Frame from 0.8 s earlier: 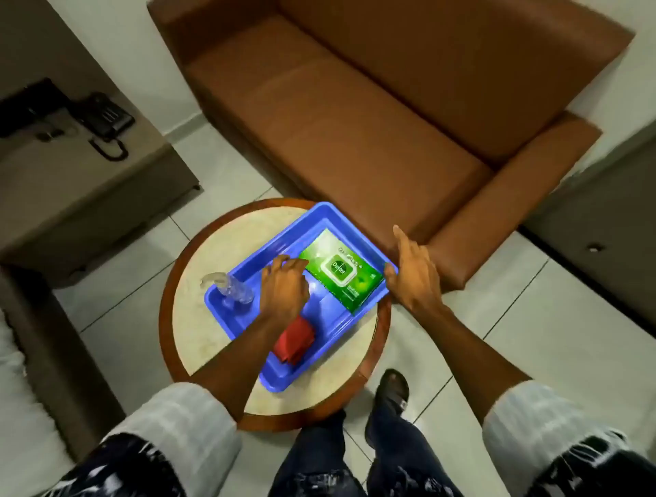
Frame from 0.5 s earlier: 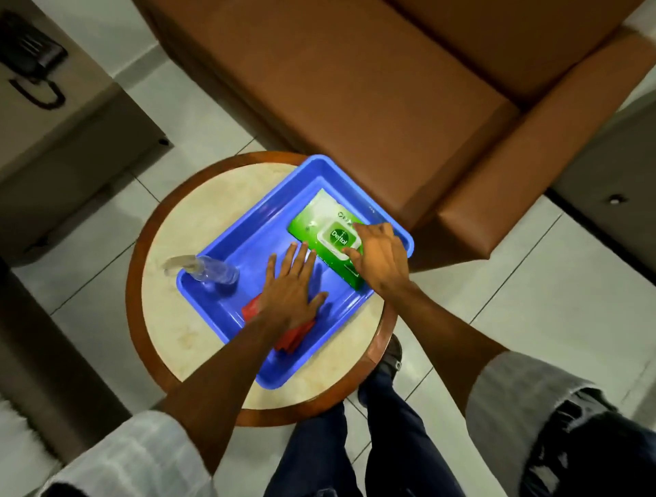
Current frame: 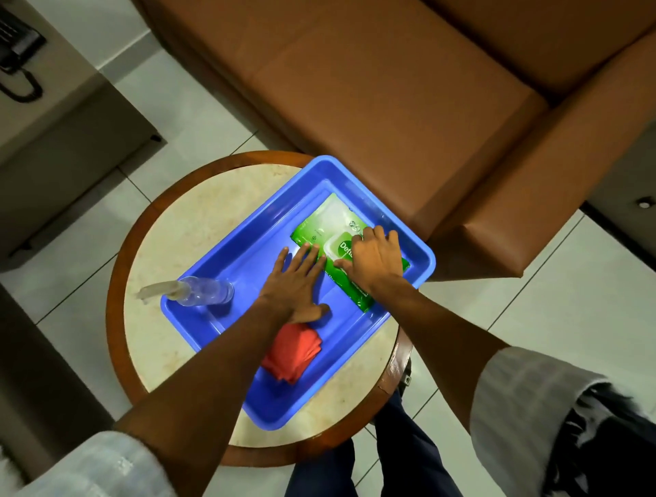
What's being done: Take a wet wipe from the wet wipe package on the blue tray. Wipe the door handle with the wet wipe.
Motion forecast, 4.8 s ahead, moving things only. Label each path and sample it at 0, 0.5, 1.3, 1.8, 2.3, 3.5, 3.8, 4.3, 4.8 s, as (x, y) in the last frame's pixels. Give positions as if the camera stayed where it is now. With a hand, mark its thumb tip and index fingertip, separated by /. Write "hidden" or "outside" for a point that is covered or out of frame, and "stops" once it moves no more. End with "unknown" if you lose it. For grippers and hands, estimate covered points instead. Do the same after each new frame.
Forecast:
white wet wipe: hidden hidden hidden hidden (427, 241) hidden hidden hidden outside
green wet wipe package with flip lid: (343, 248) (343, 247) (347, 245) (346, 245) (366, 253) hidden hidden hidden hidden
left hand: (330, 301)/(324, 250) (334, 310)/(327, 255) (339, 296)/(331, 249) (353, 296)/(337, 251) (398, 213)/(410, 228) unknown
right hand: (336, 258)/(359, 241) (339, 251)/(361, 250) (349, 250)/(362, 257) (357, 241)/(363, 247) (441, 240)/(450, 246) unknown

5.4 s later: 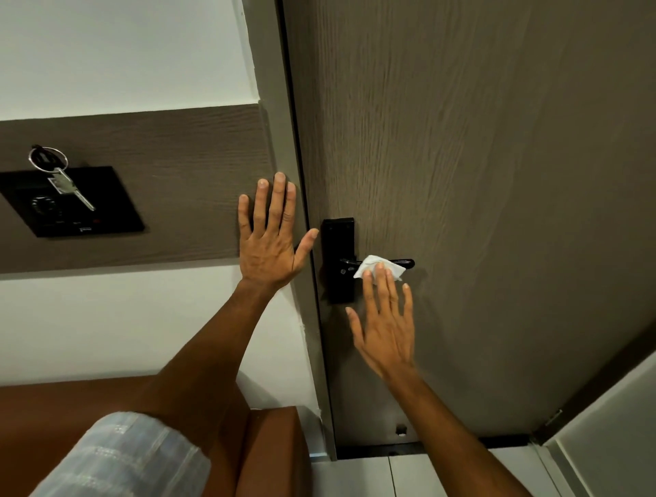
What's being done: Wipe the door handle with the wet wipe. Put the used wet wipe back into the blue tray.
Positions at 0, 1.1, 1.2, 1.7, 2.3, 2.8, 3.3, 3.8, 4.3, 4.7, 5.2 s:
white wet wipe: (379, 268) (347, 268) (339, 266) (402, 258) (343, 268) (371, 265) (373, 443) outside hidden hidden hidden
left hand: (312, 226)/(284, 182) (311, 227)/(285, 183) (312, 227)/(286, 184) (311, 226)/(285, 184) (311, 227)/(287, 184) (311, 228)/(288, 185) (351, 420)/(350, 405) outside unknown
right hand: (352, 308)/(372, 272) (322, 315)/(342, 273) (317, 312)/(334, 270) (364, 293)/(393, 259) (326, 308)/(336, 271) (378, 290)/(368, 268) (376, 436)/(380, 417) outside unknown

